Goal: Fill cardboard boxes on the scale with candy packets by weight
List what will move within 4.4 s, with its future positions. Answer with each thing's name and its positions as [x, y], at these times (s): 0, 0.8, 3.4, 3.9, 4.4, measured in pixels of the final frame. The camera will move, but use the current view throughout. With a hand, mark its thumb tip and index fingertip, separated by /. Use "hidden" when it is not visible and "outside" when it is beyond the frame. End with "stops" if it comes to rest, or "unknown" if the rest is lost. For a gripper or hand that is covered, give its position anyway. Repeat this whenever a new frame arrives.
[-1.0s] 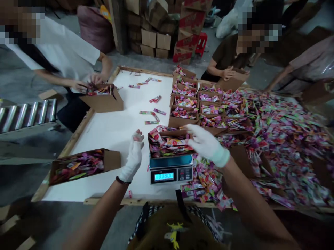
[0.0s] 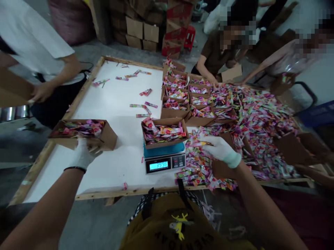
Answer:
open cardboard candy box: [80, 143] [100, 98] stops
right hand: [201, 145]/[195, 142] [205, 142]/[203, 132] [180, 124]/[178, 116] unknown

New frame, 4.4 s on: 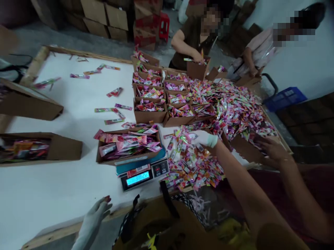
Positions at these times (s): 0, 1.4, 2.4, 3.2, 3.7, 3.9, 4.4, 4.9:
open cardboard candy box: [129, 144] [129, 144] [132, 147] [112, 161] [76, 168] [57, 172] [7, 182] [7, 182]
open cardboard candy box: [179, 115] [179, 115] [179, 115] [177, 115] [177, 124] [164, 128] [130, 153] [137, 153]
left hand: [108, 199]/[108, 198] [105, 152]/[113, 139] [129, 148]/[137, 134] [105, 174]/[125, 165] unknown

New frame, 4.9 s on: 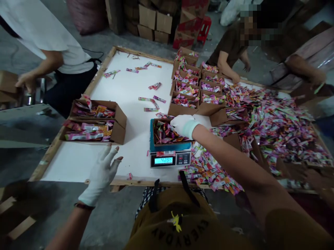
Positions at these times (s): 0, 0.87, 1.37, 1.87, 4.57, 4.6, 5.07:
open cardboard candy box: [172, 133] [172, 133] [172, 133] [172, 133] [87, 145] [86, 145] [85, 147]
small bunch of pink candy packets: hidden [210, 130] [209, 132] [190, 119] hidden hidden hidden
left hand: [121, 157]/[119, 148] [134, 149]/[133, 144] [159, 131]/[160, 123] [155, 136]/[152, 127] [82, 158]/[91, 154] [81, 158]/[90, 154] [125, 140]/[123, 133]
right hand: [175, 128]/[173, 127] [219, 133]/[214, 133] [218, 136]/[212, 136] [195, 125]/[191, 124] [192, 139]/[187, 137] [189, 140]/[184, 137] [195, 136]/[191, 125]

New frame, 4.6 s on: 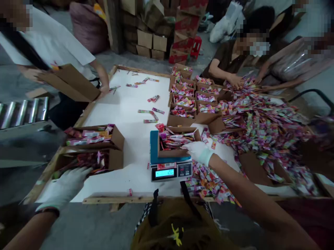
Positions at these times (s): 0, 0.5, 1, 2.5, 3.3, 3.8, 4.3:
open cardboard candy box: [88, 162] [87, 165] [87, 165] hidden [100, 132] stops
open cardboard candy box: [178, 142] [176, 145] [178, 146] [178, 146] [174, 146] [82, 165] hidden
left hand: [82, 176]/[91, 171] [127, 155]/[125, 148] [159, 132]/[158, 124] unknown
right hand: [189, 150]/[184, 148] [195, 147]/[190, 136] [177, 144]/[173, 137] [221, 148]/[217, 144] [194, 131]/[190, 129] [177, 120]/[178, 114] [198, 128]/[196, 129]

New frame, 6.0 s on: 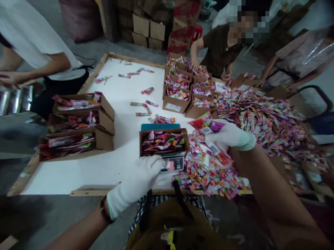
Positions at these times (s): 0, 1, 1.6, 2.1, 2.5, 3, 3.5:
handful of pink and orange candy packets: hidden hidden [204, 156] [151, 140] [165, 144] [165, 144] hidden
left hand: [156, 168]/[162, 167] [121, 159]/[121, 155] [126, 160]/[127, 157] [128, 160]/[130, 156] [123, 157]/[124, 154] [152, 137]/[154, 136] [174, 146]/[177, 144]
right hand: [199, 139]/[195, 133] [193, 165]/[195, 153] [202, 159]/[201, 159] [159, 142]/[156, 140] [196, 139]/[194, 135] unknown

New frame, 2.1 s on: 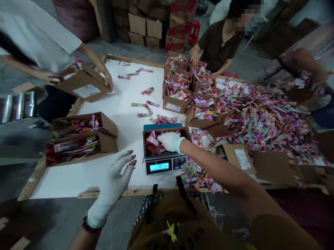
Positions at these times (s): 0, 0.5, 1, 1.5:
handful of pink and orange candy packets: [156, 141] [169, 144] [169, 144] hidden
left hand: [134, 162]/[135, 157] [129, 159]/[130, 156] [157, 139]/[158, 137] [180, 147]/[182, 144]
right hand: [163, 143]/[160, 141] [200, 138]/[197, 134] unknown

